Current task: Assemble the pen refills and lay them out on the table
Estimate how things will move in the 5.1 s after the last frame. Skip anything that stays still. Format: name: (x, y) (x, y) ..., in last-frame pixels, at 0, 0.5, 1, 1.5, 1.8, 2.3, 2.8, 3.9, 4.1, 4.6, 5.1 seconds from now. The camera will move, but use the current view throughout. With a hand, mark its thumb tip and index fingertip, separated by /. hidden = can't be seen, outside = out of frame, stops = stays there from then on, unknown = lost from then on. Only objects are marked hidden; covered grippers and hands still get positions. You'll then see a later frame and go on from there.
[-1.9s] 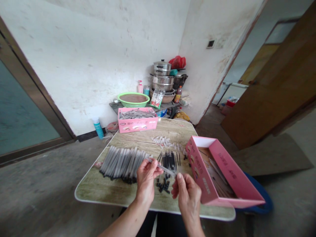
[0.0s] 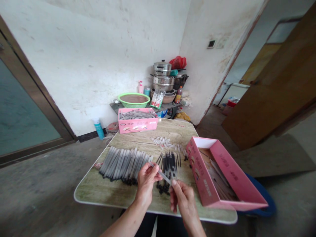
translucent pen barrel: (164, 176) (176, 169) (179, 169) (173, 171) (171, 171) (174, 172) (169, 176) (167, 176) (167, 177) (163, 177) (146, 170)
small clear pen tip: hidden hidden hidden (160, 154) (158, 156) (161, 158) (157, 162) hidden hidden hidden hidden
left hand: (159, 167)/(158, 167) (163, 147)/(164, 147) (163, 150)/(166, 149) (159, 151)/(158, 150) (158, 153)/(157, 151) (159, 160)/(158, 159) (157, 157)/(155, 159) (161, 155)/(164, 155) (161, 156)/(164, 156) (160, 159)/(157, 151) (147, 158)/(147, 152)
right hand: (175, 181)/(172, 192) (186, 180)/(183, 188) (189, 181)/(187, 189) (184, 186)/(185, 201) (183, 187)/(184, 203) (186, 187)/(186, 202) (184, 192)/(185, 206) (175, 194)/(173, 192) (173, 195)/(170, 199) (168, 186)/(167, 201) (178, 187)/(176, 191)

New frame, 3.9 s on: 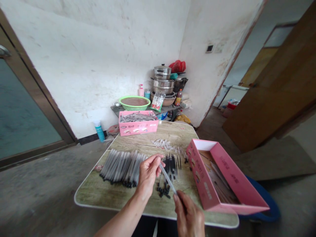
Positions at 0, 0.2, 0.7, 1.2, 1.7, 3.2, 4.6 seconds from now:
translucent pen barrel: (167, 178) (167, 179) (163, 179) (147, 172) (147, 173) (147, 173) hidden
small clear pen tip: hidden hidden hidden hidden hidden (155, 144) (158, 172)
left hand: (161, 157)/(164, 157) (161, 158)/(164, 158) (161, 161)/(157, 153) (148, 160)/(147, 155) (156, 148)/(158, 144) (157, 144)/(157, 142) (159, 172)/(161, 169)
right hand: (175, 196)/(173, 194) (173, 197)/(171, 202) (168, 189)/(168, 204) (179, 190)/(177, 193) (178, 180)/(176, 182) (177, 189)/(173, 190) (184, 178)/(182, 178)

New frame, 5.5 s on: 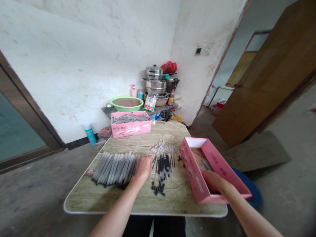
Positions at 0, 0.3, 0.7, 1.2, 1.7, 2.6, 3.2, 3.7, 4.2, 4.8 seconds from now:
translucent pen barrel: hidden hidden (208, 159) (188, 164) (177, 159) (161, 188) (150, 170) (158, 172) stops
thin pen refill: hidden hidden hidden (159, 172) (158, 193) hidden hidden hidden hidden hidden
small black end plug: hidden hidden hidden hidden hidden hidden hidden (174, 184) (172, 180) (171, 178)
left hand: (152, 164)/(153, 162) (155, 161)/(154, 160) (156, 160)/(159, 160) (162, 158)/(163, 155) (166, 179)/(165, 177) (158, 167)/(159, 174) (151, 165)/(152, 165) (154, 167)/(155, 167) (154, 167)/(155, 169) (155, 168)/(156, 170)

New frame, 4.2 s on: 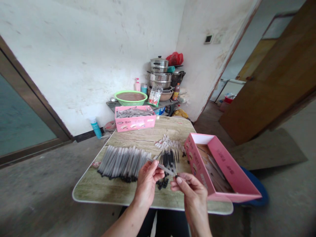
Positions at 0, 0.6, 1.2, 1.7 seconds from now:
right hand: (178, 179)/(179, 176) (176, 177)/(177, 175) (185, 173)/(178, 179) (178, 175)/(175, 182)

